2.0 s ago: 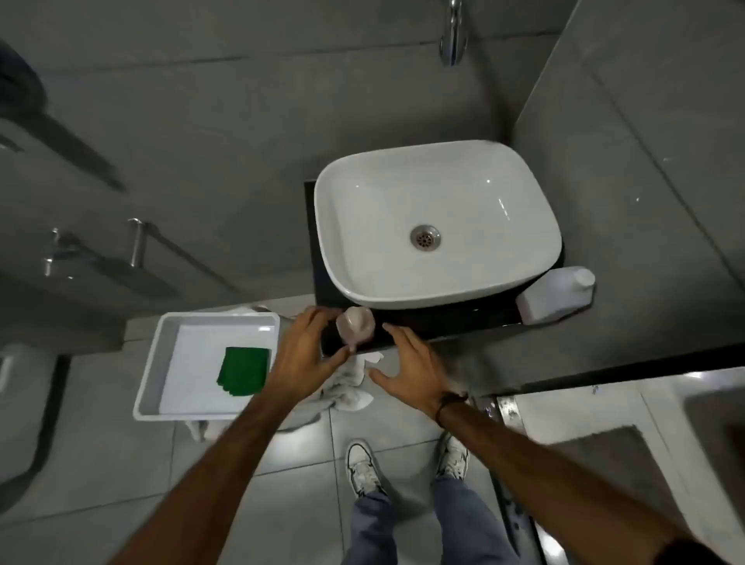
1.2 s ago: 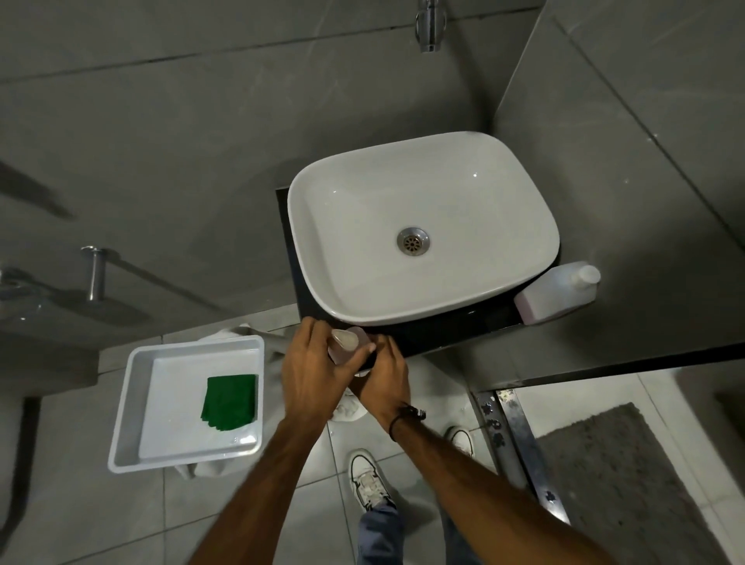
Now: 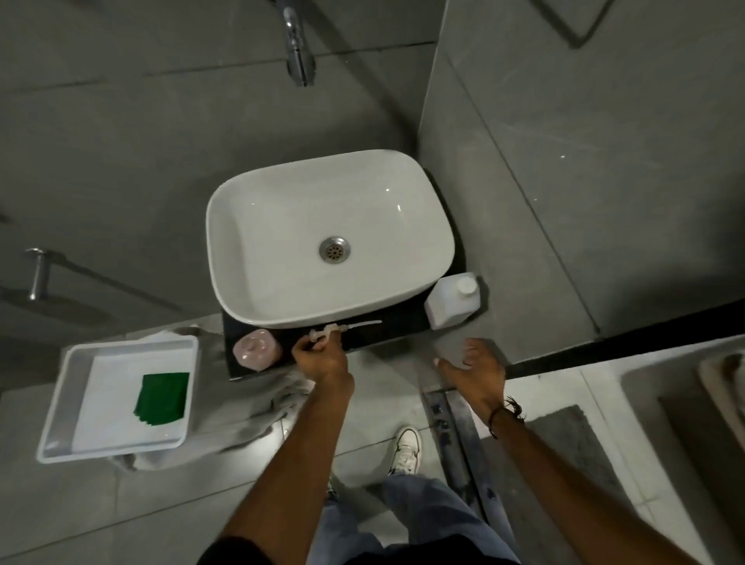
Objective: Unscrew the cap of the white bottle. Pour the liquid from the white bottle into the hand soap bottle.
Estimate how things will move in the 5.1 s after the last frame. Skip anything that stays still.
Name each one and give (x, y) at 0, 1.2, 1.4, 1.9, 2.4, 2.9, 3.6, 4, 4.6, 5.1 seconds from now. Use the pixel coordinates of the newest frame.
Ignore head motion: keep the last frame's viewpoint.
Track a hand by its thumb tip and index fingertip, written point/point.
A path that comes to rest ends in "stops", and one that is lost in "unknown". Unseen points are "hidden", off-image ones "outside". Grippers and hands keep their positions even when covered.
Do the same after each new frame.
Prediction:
pink hand soap bottle: (257, 351) (257, 351) (257, 351) (257, 351) (257, 351) (257, 351) (257, 351) (257, 351) (256, 365) (244, 382)
white plastic bottle: (452, 301) (439, 346) (434, 354) (429, 361) (440, 359) (439, 359) (448, 382) (387, 379) (343, 370) (311, 354)
white bottle cap: (466, 285) hidden hidden hidden hidden hidden (415, 321) stops
left hand: (338, 330)/(315, 335) (446, 330)/(428, 321) (461, 341)/(415, 356) (446, 356)/(419, 336) (449, 323)/(413, 349) (434, 319)/(420, 330) (406, 345)/(412, 333) (284, 408)/(263, 395) (271, 377)/(253, 350) (262, 395)/(239, 359)
right hand: (434, 363)/(461, 350) (429, 373)/(435, 327) (428, 380)/(433, 352) (419, 389)/(430, 351) (429, 384)/(441, 345) (438, 387)/(445, 347) (442, 408)/(454, 367) (382, 412)/(394, 368) (332, 403)/(347, 354) (309, 382)/(288, 333)

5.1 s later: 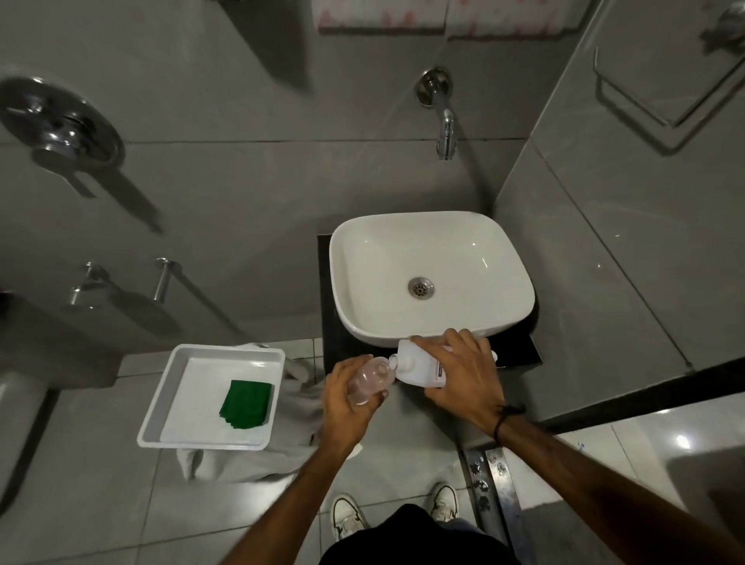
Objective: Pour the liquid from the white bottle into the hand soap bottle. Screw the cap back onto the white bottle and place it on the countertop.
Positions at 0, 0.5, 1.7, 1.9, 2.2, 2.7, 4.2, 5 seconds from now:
pink hand soap bottle: (370, 380) (368, 385) (370, 384) (371, 384) (371, 383) (363, 374) (352, 364) (352, 364)
white plastic bottle: (426, 363) (427, 364) (429, 361) (429, 361) (428, 360) (413, 373) (552, 411) (528, 398)
white bottle cap: (494, 355) (494, 355) (494, 355) (494, 355) (494, 355) (494, 355) (497, 355) (511, 367)
left hand: (388, 392)/(369, 359) (388, 397)/(368, 361) (391, 398)/(369, 365) (391, 397)/(369, 364) (389, 396)/(368, 364) (380, 385)/(364, 360) (481, 386)/(496, 358) (530, 377)/(517, 373)
right hand: (429, 385)/(416, 341) (428, 385)/(413, 342) (438, 389)/(413, 344) (436, 388)/(413, 344) (437, 390)/(412, 345) (420, 397)/(409, 349) (544, 427)/(560, 392) (520, 421)/(528, 382)

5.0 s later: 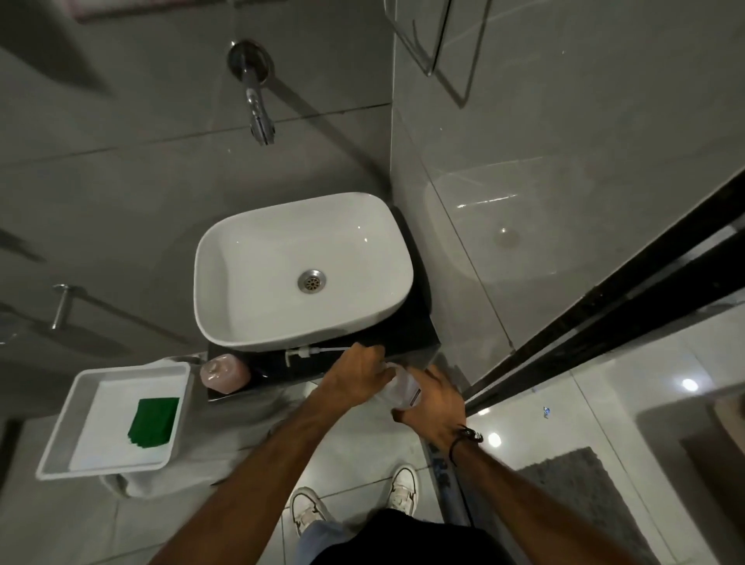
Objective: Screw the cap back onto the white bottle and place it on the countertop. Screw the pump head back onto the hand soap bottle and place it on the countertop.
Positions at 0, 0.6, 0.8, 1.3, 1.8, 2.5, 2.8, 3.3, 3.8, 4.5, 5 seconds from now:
pink hand soap bottle: (225, 374) (225, 374) (225, 374) (225, 374) (225, 374) (225, 374) (225, 374) (224, 373) (231, 375) (234, 377) (242, 371)
soap pump head with tube: (305, 352) (305, 352) (305, 352) (305, 352) (308, 352) (277, 385) (155, 410) (141, 370) (196, 356) (182, 362) (198, 364)
white plastic bottle: (400, 388) (391, 387) (390, 391) (393, 390) (411, 330) stops
white bottle cap: (379, 357) (375, 373) (377, 372) (380, 369) (414, 317) stops
left hand: (391, 368)/(381, 364) (381, 379)/(381, 348) (369, 390)/(390, 368) (382, 371)/(374, 366) (297, 401)/(311, 363) (280, 406)/(273, 386) (182, 416)/(167, 400) (170, 378)/(164, 357) (205, 363)/(196, 360) (204, 369)/(200, 354) (217, 367)/(217, 358)
right hand: (385, 414)/(401, 371) (386, 417)/(401, 368) (380, 424)/(397, 381) (380, 412)/(396, 368) (391, 344)/(431, 323) (383, 375)/(413, 370) (288, 408)/(298, 395) (210, 400)/(238, 363) (203, 398)/(233, 361) (221, 408)/(235, 367) (235, 401)/(247, 362)

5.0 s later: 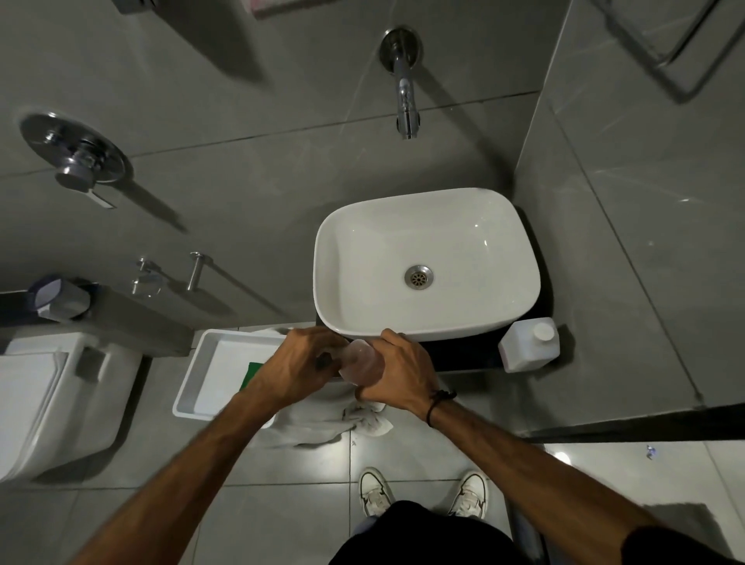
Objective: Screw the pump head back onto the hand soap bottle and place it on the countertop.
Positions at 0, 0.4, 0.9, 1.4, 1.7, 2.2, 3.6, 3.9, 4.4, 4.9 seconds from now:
pink hand soap bottle: (361, 363) (365, 360) (360, 365) (358, 369) (358, 369) (360, 372) (361, 379) (350, 366) (340, 355) (336, 354)
soap pump head with tube: (334, 355) (343, 350) (332, 350) (335, 359) (330, 358) (335, 362) (340, 369) (331, 352) (330, 347) (326, 347)
left hand: (345, 359)/(346, 350) (343, 356)/(351, 350) (346, 365)/(354, 321) (330, 370)/(349, 355) (337, 366)/(337, 358) (335, 371)/(342, 361) (327, 372)/(338, 356) (341, 375)/(337, 353) (327, 359)/(327, 337) (325, 358)/(324, 337)
right hand: (356, 393)/(367, 356) (357, 391)/(377, 355) (346, 394)/(360, 354) (350, 399)/(369, 364) (352, 400)/(366, 366) (355, 402)/(367, 365) (352, 409)/(366, 373) (330, 389)/(351, 356) (334, 368)/(343, 351) (437, 392)/(457, 381)

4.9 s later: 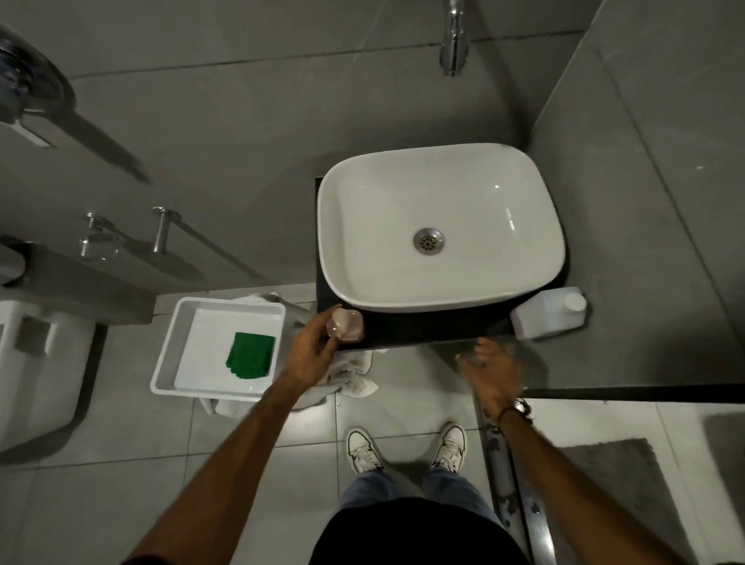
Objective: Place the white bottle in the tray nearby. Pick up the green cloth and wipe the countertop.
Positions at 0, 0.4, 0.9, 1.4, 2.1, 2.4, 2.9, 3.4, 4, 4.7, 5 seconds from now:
pink hand soap bottle: (346, 325) (347, 327) (346, 326) (346, 326) (346, 326) (346, 326) (346, 326) (346, 326) (349, 326) (307, 338) (276, 346)
soap pump head with tube: (340, 319) (340, 320) (342, 320) (342, 320) (342, 320) (342, 320) (342, 320) (342, 320) (342, 321) (288, 334) (254, 343)
white plastic bottle: (547, 313) (549, 313) (477, 348) (317, 396) (182, 356) (189, 355) stops
white bottle cap: (575, 302) (575, 301) (486, 342) (301, 387) (168, 349) stops
green cloth: (250, 354) (250, 354) (250, 354) (250, 354) (250, 354) (250, 354) (250, 353) (276, 380) (525, 342) (438, 326) (335, 326)
left hand: (341, 331)/(334, 308) (345, 336)/(343, 310) (476, 386)/(435, 345) (336, 406)/(292, 389) (200, 360)/(169, 360) (231, 364)/(213, 371) (261, 355)/(249, 366) (283, 387)/(263, 379) (362, 357)/(350, 318) (322, 358)/(300, 334) (288, 367)/(267, 344)
right hand: (454, 361)/(473, 350) (531, 337)/(578, 318) (484, 385)/(493, 340) (385, 402)/(395, 326) (376, 404)/(394, 337) (376, 400)/(393, 334) (380, 397)/(394, 333) (360, 375)/(390, 340) (514, 342)/(526, 336) (425, 369)/(426, 333) (334, 363)/(319, 329)

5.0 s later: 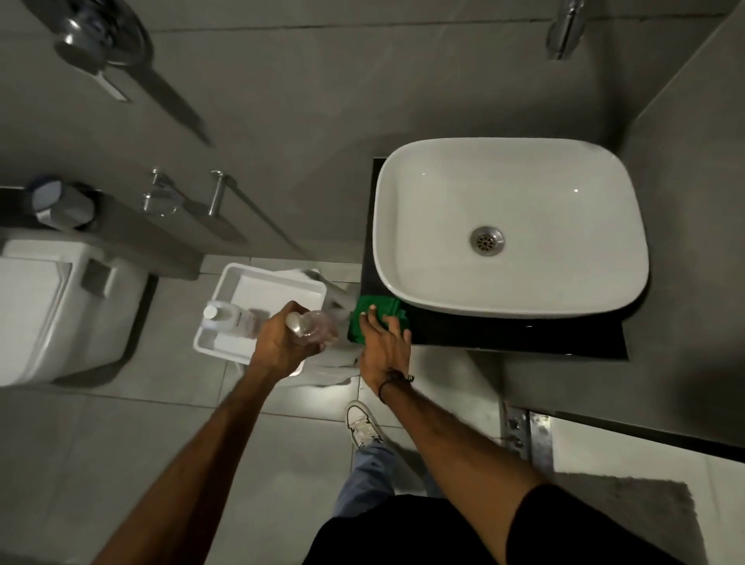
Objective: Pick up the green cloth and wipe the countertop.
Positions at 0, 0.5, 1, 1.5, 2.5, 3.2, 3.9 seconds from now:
pink hand soap bottle: (315, 327) (340, 316) (339, 322) (325, 312) (377, 317) stops
soap pump head with tube: (296, 322) (324, 309) (319, 314) (305, 303) (374, 312) stops
green cloth: (377, 317) (519, 339) (598, 341) (392, 320) (406, 382) (297, 340) (288, 320)
left hand: (326, 351)/(308, 325) (350, 341)/(338, 312) (344, 349)/(333, 317) (331, 338)/(322, 304) (380, 350)/(360, 339) (299, 338)/(280, 329) (279, 322)/(268, 310)
right hand: (370, 353)/(360, 316) (523, 380)/(506, 334) (566, 367)/(590, 339) (388, 360)/(380, 319) (414, 384)/(405, 366) (404, 395)/(428, 324) (408, 385)/(427, 323)

